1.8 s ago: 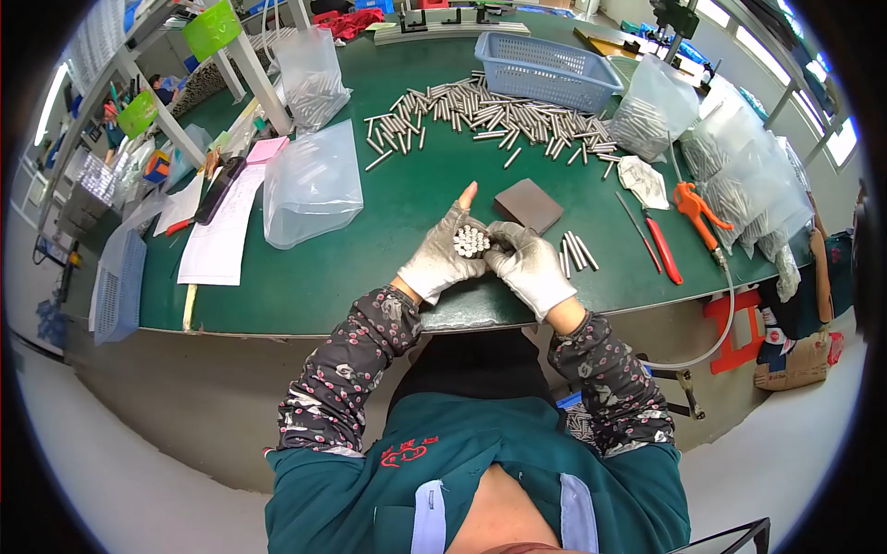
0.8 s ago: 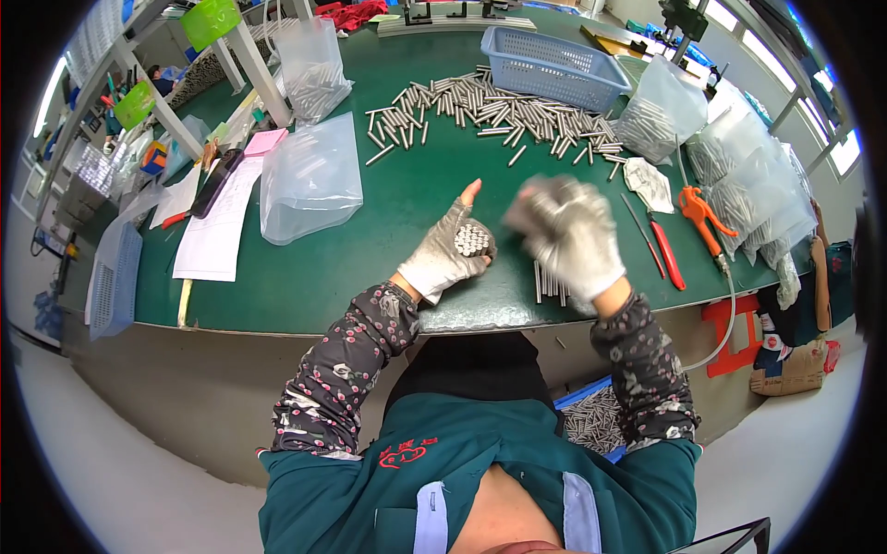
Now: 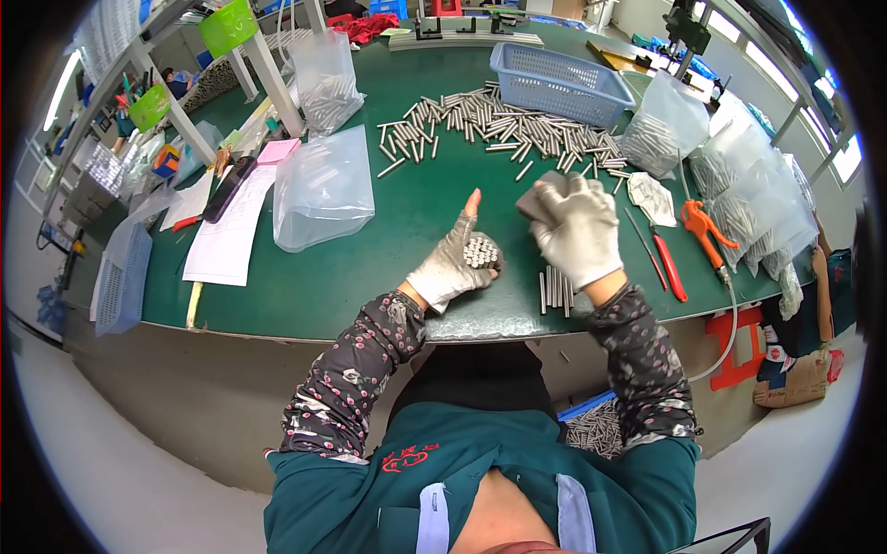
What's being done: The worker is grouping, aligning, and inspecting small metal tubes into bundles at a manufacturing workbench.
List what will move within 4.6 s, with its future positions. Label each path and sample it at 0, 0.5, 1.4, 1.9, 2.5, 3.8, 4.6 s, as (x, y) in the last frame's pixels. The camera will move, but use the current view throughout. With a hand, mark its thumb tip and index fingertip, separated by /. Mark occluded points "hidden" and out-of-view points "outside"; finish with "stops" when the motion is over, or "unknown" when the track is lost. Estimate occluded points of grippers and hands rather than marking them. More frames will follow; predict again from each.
brown sanding block: (546, 198) (543, 195) (487, 244) (547, 208) (553, 219) stops
thin red-handled metal file: (647, 249) (647, 249) (647, 249) (647, 249) (647, 249) (642, 264) (511, 280)
left hand: (498, 281)/(472, 190) (499, 286)/(471, 195) (500, 265)/(487, 194) (501, 291)/(486, 203) (500, 296)/(490, 206) (503, 293)/(487, 205) (490, 280)/(478, 195)
right hand: (535, 227)/(535, 198) (542, 213)/(544, 190) (498, 272)/(484, 229) (544, 233)/(548, 198) (625, 235)/(635, 208) (666, 283)/(663, 278) (547, 323)/(529, 291)

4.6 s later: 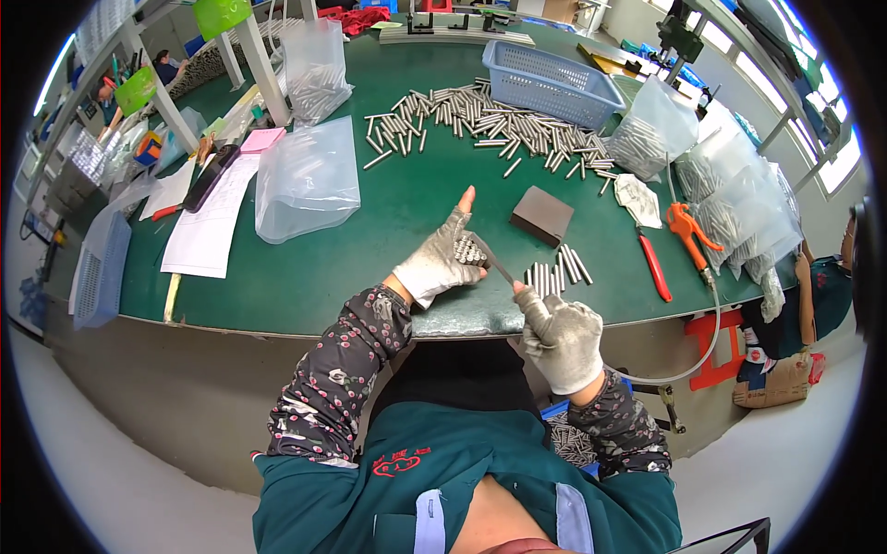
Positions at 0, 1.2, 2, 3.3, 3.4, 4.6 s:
thin red-handled metal file: (504, 274) (525, 267) (530, 264) (516, 262) stops
right hand: (536, 320)/(520, 287) (549, 328)/(537, 288) (563, 320)/(547, 284) (555, 301)/(531, 276) (560, 303)/(537, 276) (563, 307)/(541, 281)

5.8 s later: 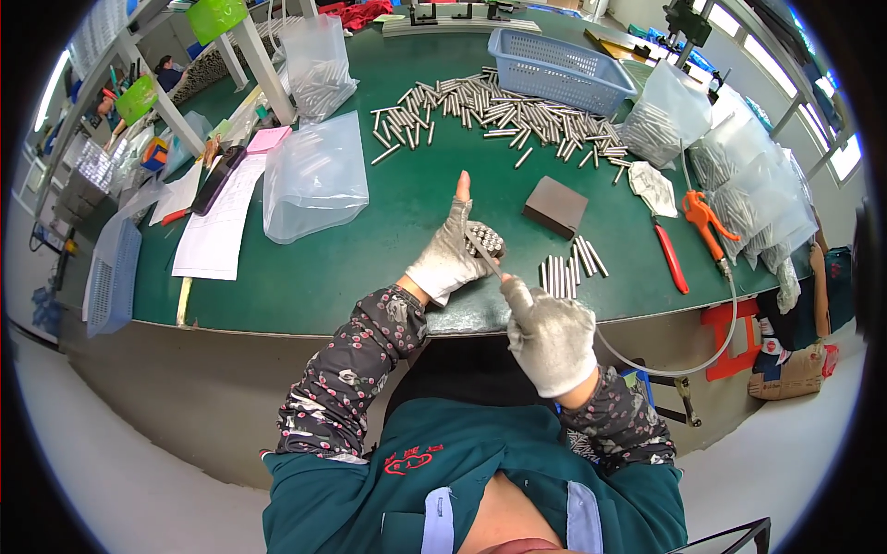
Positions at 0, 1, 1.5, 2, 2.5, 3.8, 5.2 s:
bundle of small metal tubes: (484, 242) (482, 241) (480, 240) (481, 241) (481, 243) (482, 246) (465, 235)
thin red-handled metal file: (496, 269) (510, 276) (528, 280) (535, 273) (528, 270) (532, 263) (652, 243)
left hand: (495, 270)/(460, 176) (496, 268)/(461, 175) (493, 268)/(466, 175) (490, 269)/(468, 176) (491, 270)/(470, 179) (489, 274)/(481, 181) (492, 261)/(459, 175)
right hand: (524, 316)/(508, 282) (535, 321)/(522, 286) (558, 321)/(546, 296) (564, 314)/(552, 287) (569, 308)/(549, 276) (587, 281)/(558, 261) (497, 237)/(496, 228)

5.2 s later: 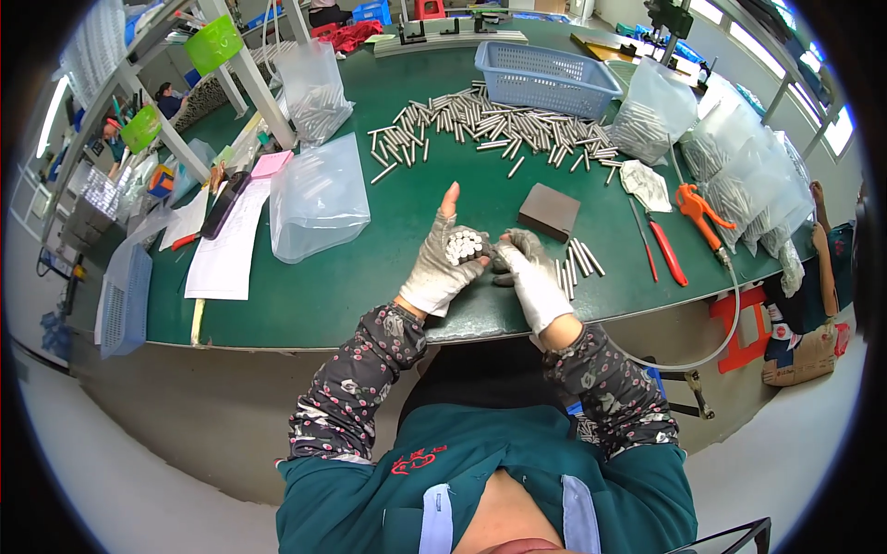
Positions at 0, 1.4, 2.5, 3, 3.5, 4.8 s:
brown sanding block: (549, 212) (546, 206) (527, 193) (516, 187) (518, 197) (482, 255)
left hand: (491, 269)/(454, 188) (484, 267)/(477, 235) (484, 274)/(481, 241) (485, 278)/(485, 242) (486, 280)/(487, 236) (483, 277)/(479, 244)
right hand: (494, 246)/(493, 237) (539, 228)/(550, 179) (515, 227)/(515, 185) (505, 224)/(507, 180) (505, 229)/(506, 197) (507, 255)/(502, 213)

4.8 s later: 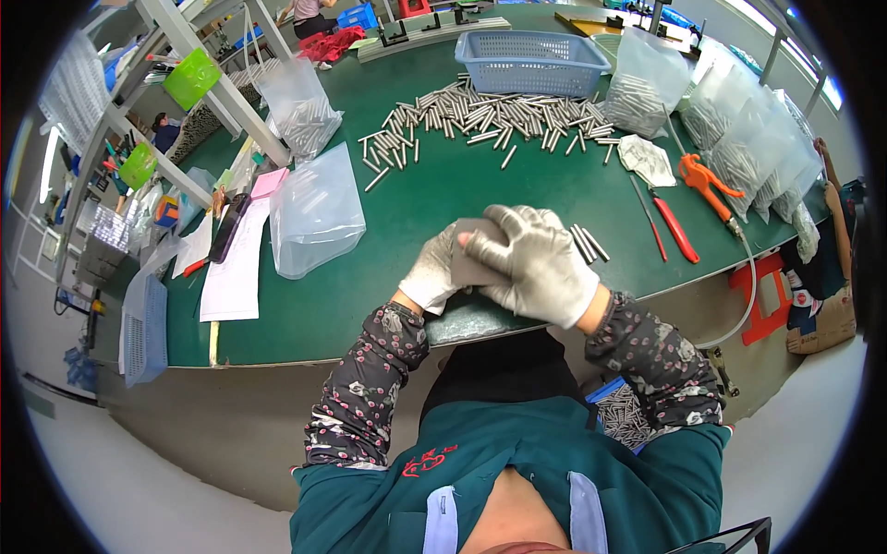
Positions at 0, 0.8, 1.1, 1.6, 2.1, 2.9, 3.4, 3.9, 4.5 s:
brown sanding block: (480, 252) (541, 209) (538, 214) (537, 217) (539, 219) (539, 218) (505, 196) (532, 177) (522, 208)
right hand: (505, 249)/(496, 207) (541, 232)/(541, 193) (539, 240)/(538, 200) (539, 245)/(537, 201) (538, 244)/(539, 204) (539, 242)/(540, 203) (503, 232)/(503, 188) (517, 209)/(518, 180) (534, 232)/(530, 190)

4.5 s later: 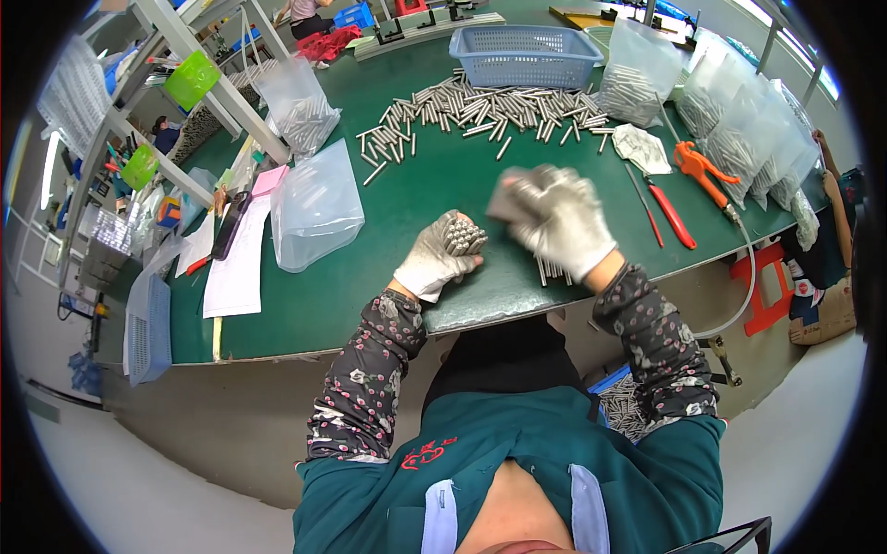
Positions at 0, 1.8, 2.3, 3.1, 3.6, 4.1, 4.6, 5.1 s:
bundle of small metal tubes: (464, 237) (513, 348) (541, 379) (481, 379) stops
brown sanding block: (517, 198) (598, 198) stops
orange air blow gun: (699, 168) (671, 346) (632, 375) (595, 387) (575, 374) (575, 363) (581, 372) (573, 369)
left hand: (481, 266)/(474, 229) (537, 393)/(542, 311) (562, 427)/(576, 364) (486, 394)/(485, 373) (490, 397)/(490, 375) stops
right hand: (529, 221)/(524, 180) (659, 355)/(666, 331) (614, 361)/(653, 346) (604, 397)/(615, 386) (591, 383)/(607, 379) (589, 383)/(605, 378) (598, 388)/(613, 382) (588, 388)/(606, 383)

